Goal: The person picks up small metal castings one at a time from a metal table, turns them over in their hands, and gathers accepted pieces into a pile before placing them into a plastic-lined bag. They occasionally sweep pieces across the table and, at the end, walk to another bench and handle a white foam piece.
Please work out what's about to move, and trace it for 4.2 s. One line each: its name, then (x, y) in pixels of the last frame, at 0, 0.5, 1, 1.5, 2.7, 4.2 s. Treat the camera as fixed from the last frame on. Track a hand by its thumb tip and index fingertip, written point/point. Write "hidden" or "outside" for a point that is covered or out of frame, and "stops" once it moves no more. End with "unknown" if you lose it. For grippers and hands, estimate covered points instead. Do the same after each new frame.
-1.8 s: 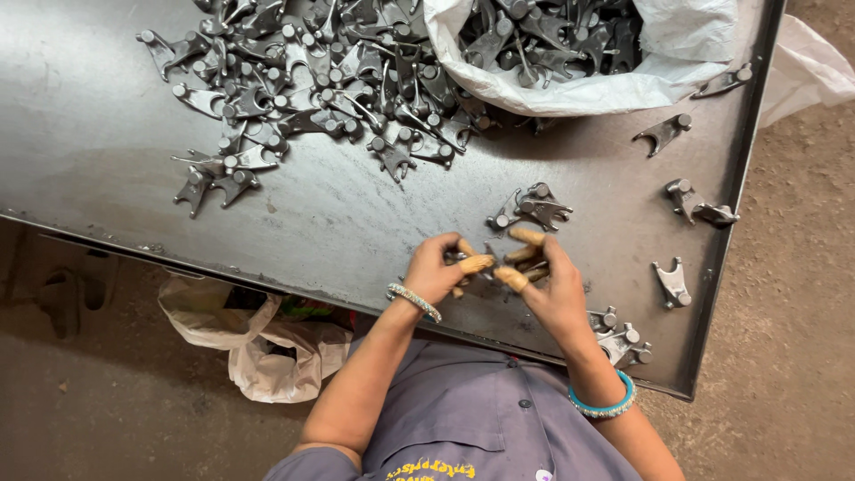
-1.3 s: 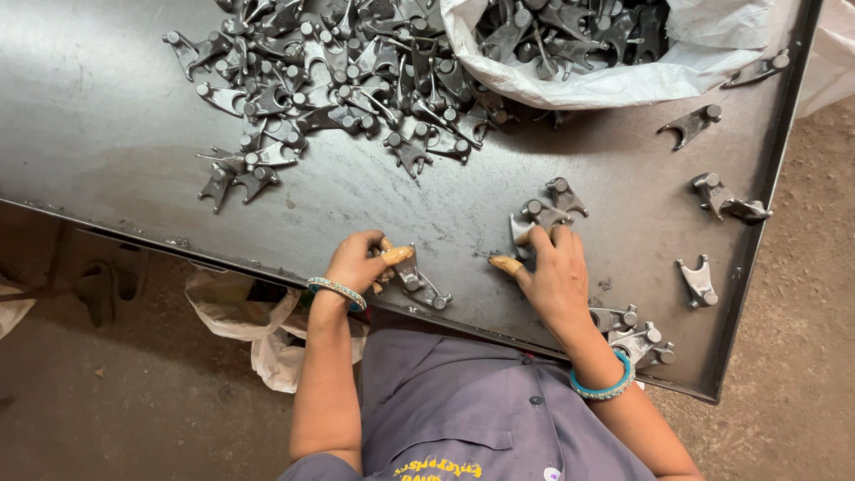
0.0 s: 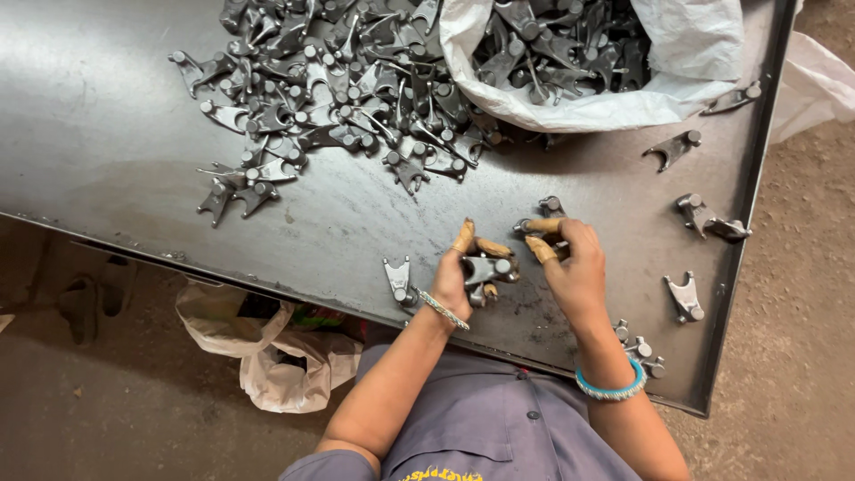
forked metal casting: (486, 269) (487, 275) (509, 304) (506, 298) (504, 290) (591, 25)
forked metal casting: (537, 232) (542, 253) (555, 272) (554, 258) (509, 268) (593, 4)
dark forked metal casting: (550, 208) (550, 208) (550, 208) (550, 208) (577, 270) outside
left hand: (465, 224)/(497, 250) (491, 249)/(498, 245) (522, 271)/(528, 277) (508, 245)/(526, 274) (502, 237)/(542, 256) outside
right hand: (527, 247)/(533, 227) (552, 267)/(564, 237) (580, 278)/(578, 246) (576, 265)/(562, 254) (602, 278)/(607, 246) (606, 278)/(605, 257)

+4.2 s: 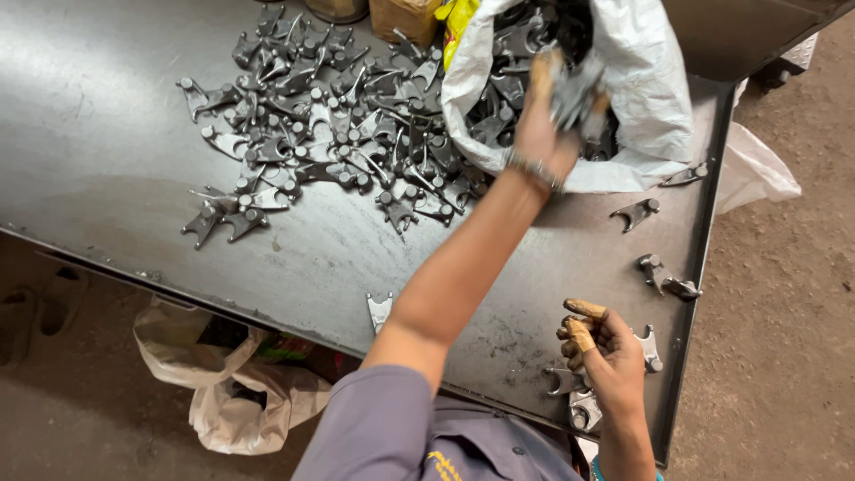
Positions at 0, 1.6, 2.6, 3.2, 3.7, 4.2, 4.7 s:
pile of forked metal castings: (334, 134) (334, 134) (334, 134) (336, 115) (378, 174) (385, 179) (418, 194)
shiny forked metal casting: (379, 311) (423, 307) hidden hidden hidden hidden hidden
left hand: (542, 53)/(574, 41) (385, 275)/(418, 275) outside (271, 229)/(251, 147) (374, 299)/(359, 216) (266, 85)/(229, 56) (379, 216)/(379, 185)
right hand: (577, 326)/(576, 306) (436, 323)/(454, 305) (436, 288)/(435, 262) (348, 185)/(344, 121) (401, 262)/(387, 205) (485, 314)/(477, 241) (485, 308)/(467, 238)

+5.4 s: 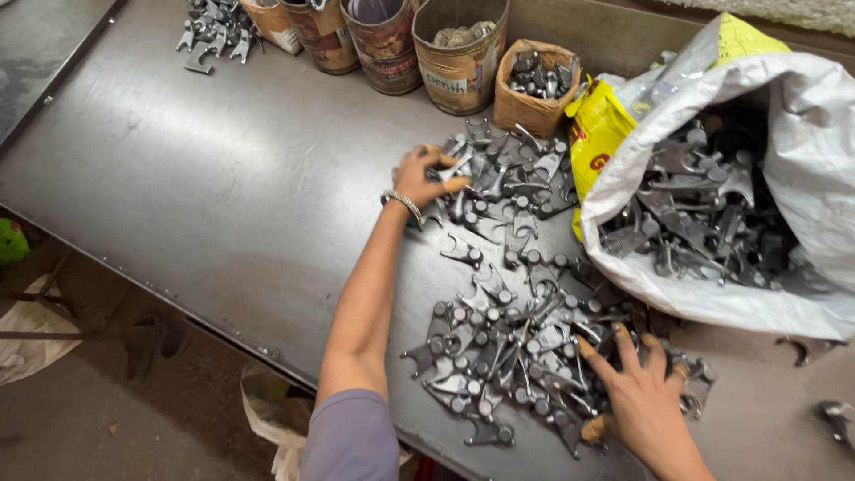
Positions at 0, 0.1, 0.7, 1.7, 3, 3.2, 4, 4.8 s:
shiny forked metal casting: hidden hidden hidden (526, 431) (526, 431) (526, 431) (526, 431) (562, 434)
left hand: (480, 180)/(463, 152) (492, 213)/(481, 182) (450, 432)/(438, 342) (544, 401)/(499, 313) unknown
right hand: (600, 427)/(581, 339) (596, 428)/(582, 340) outside/(630, 441) outside outside/(690, 475) outside outside/(677, 480) (665, 440)/(672, 395)

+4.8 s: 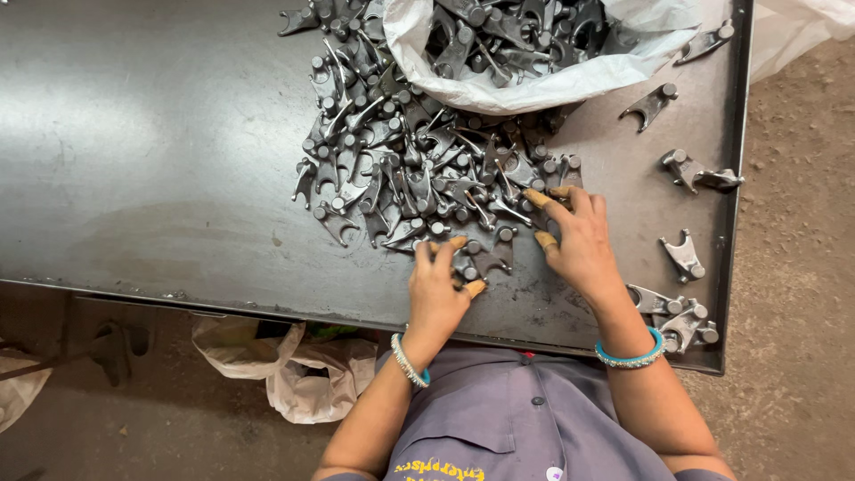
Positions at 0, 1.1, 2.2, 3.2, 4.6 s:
forked metal casting: hidden (569, 272) (536, 280) stops
shiny forked metal casting: (461, 267) (482, 259) (465, 261) stops
left hand: (482, 287)/(463, 242) (489, 276)/(477, 238) (519, 277)/(515, 252) (512, 280)/(515, 252) (507, 265)/(502, 228)
right hand: (537, 236)/(531, 194) (590, 270)/(574, 250) (550, 283)/(551, 256) (552, 275)/(544, 255) (556, 272)/(547, 249)

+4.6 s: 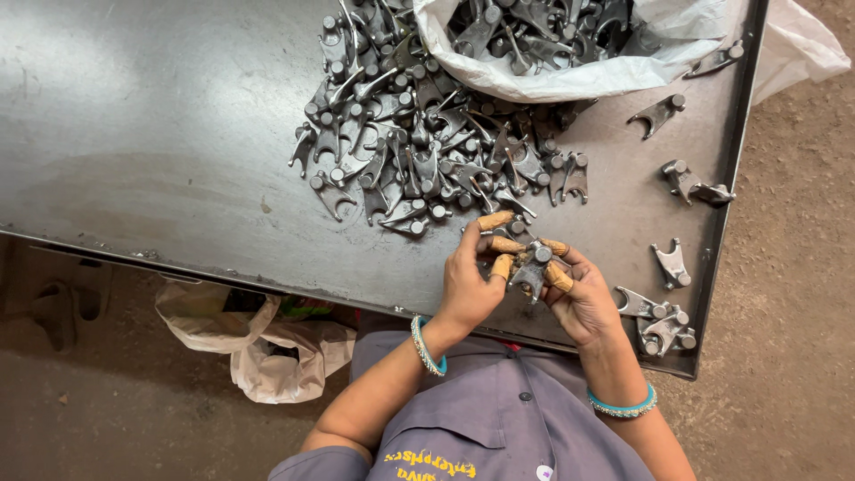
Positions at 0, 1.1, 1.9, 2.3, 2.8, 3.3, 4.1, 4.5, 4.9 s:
forked metal casting: (530, 271) (159, 315) hidden hidden hidden hidden hidden hidden hidden
dark forked metal casting: hidden (514, 267) (549, 267) (551, 277) (535, 261) (473, 282) (497, 272) (496, 284) (449, 265)
shiny forked metal casting: (479, 244) (479, 244) (479, 244) (497, 256) (506, 254) (506, 254) (516, 265) hidden hidden
dark forked metal casting: (521, 238) (521, 238) (521, 238) (521, 238) (521, 238) (521, 238) (584, 259) (532, 273) (457, 256)
left hand: (507, 256)/(506, 218) (138, 307)/(149, 313) (313, 217)/(298, 207) (505, 272)/(498, 241) (512, 267)/(515, 262) (472, 241)/(495, 249) (522, 271)/(525, 250) (494, 238)/(523, 254) (435, 218)/(468, 227)
right hand: (551, 268)/(543, 244) (494, 285)/(509, 251) (561, 277)/(560, 248) (579, 270)/(574, 242) (560, 266)/(552, 248) (524, 256)/(540, 241) (609, 247)/(596, 232) (553, 262)/(547, 246) (513, 268)/(535, 240)

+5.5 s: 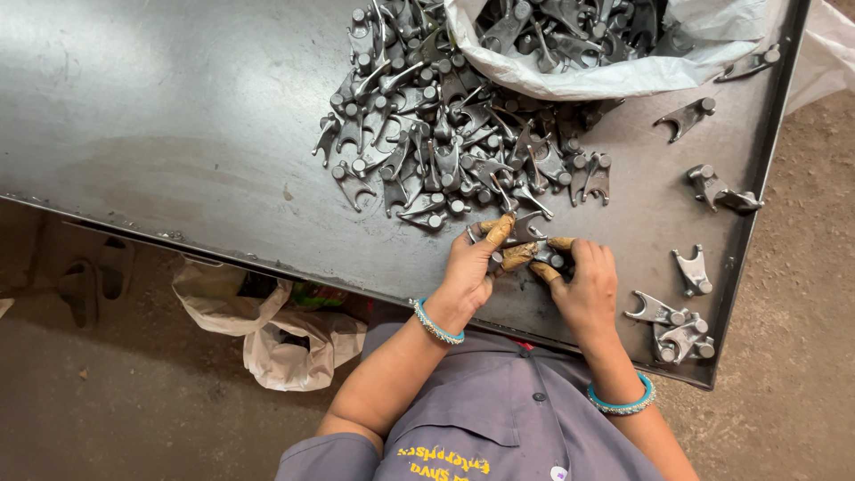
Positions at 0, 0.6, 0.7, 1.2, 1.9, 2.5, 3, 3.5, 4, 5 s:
dark forked metal casting: (518, 230) (506, 237) (509, 243) (518, 266) (513, 270) (488, 266) (493, 272) (501, 296) (500, 302) (503, 312)
forked metal casting: (548, 258) (567, 253) (581, 255) (578, 252) (568, 254) (492, 257) (499, 265) (508, 289) (508, 290) (507, 305)
forked metal casting: (532, 199) (532, 199) (532, 199) (532, 199) (532, 199) (536, 207) (569, 244) (582, 254) (546, 254) (511, 301)
left hand: (503, 226)/(500, 224) (492, 233)/(495, 227) (495, 238)/(498, 229) (521, 257)/(532, 246) (509, 245)/(523, 244) (470, 222)/(507, 232) (482, 236)/(513, 236) (504, 267)/(533, 246) (495, 264)/(519, 260) (496, 273)/(528, 285)
right hand: (542, 267)/(565, 252) (571, 265)/(580, 242) (596, 263)/(583, 248) (598, 258)/(584, 255) (562, 272)/(601, 253) (553, 222)/(563, 213) (553, 263)/(577, 232) (607, 249)/(603, 231) (561, 239)/(556, 228) (520, 196)/(535, 157)

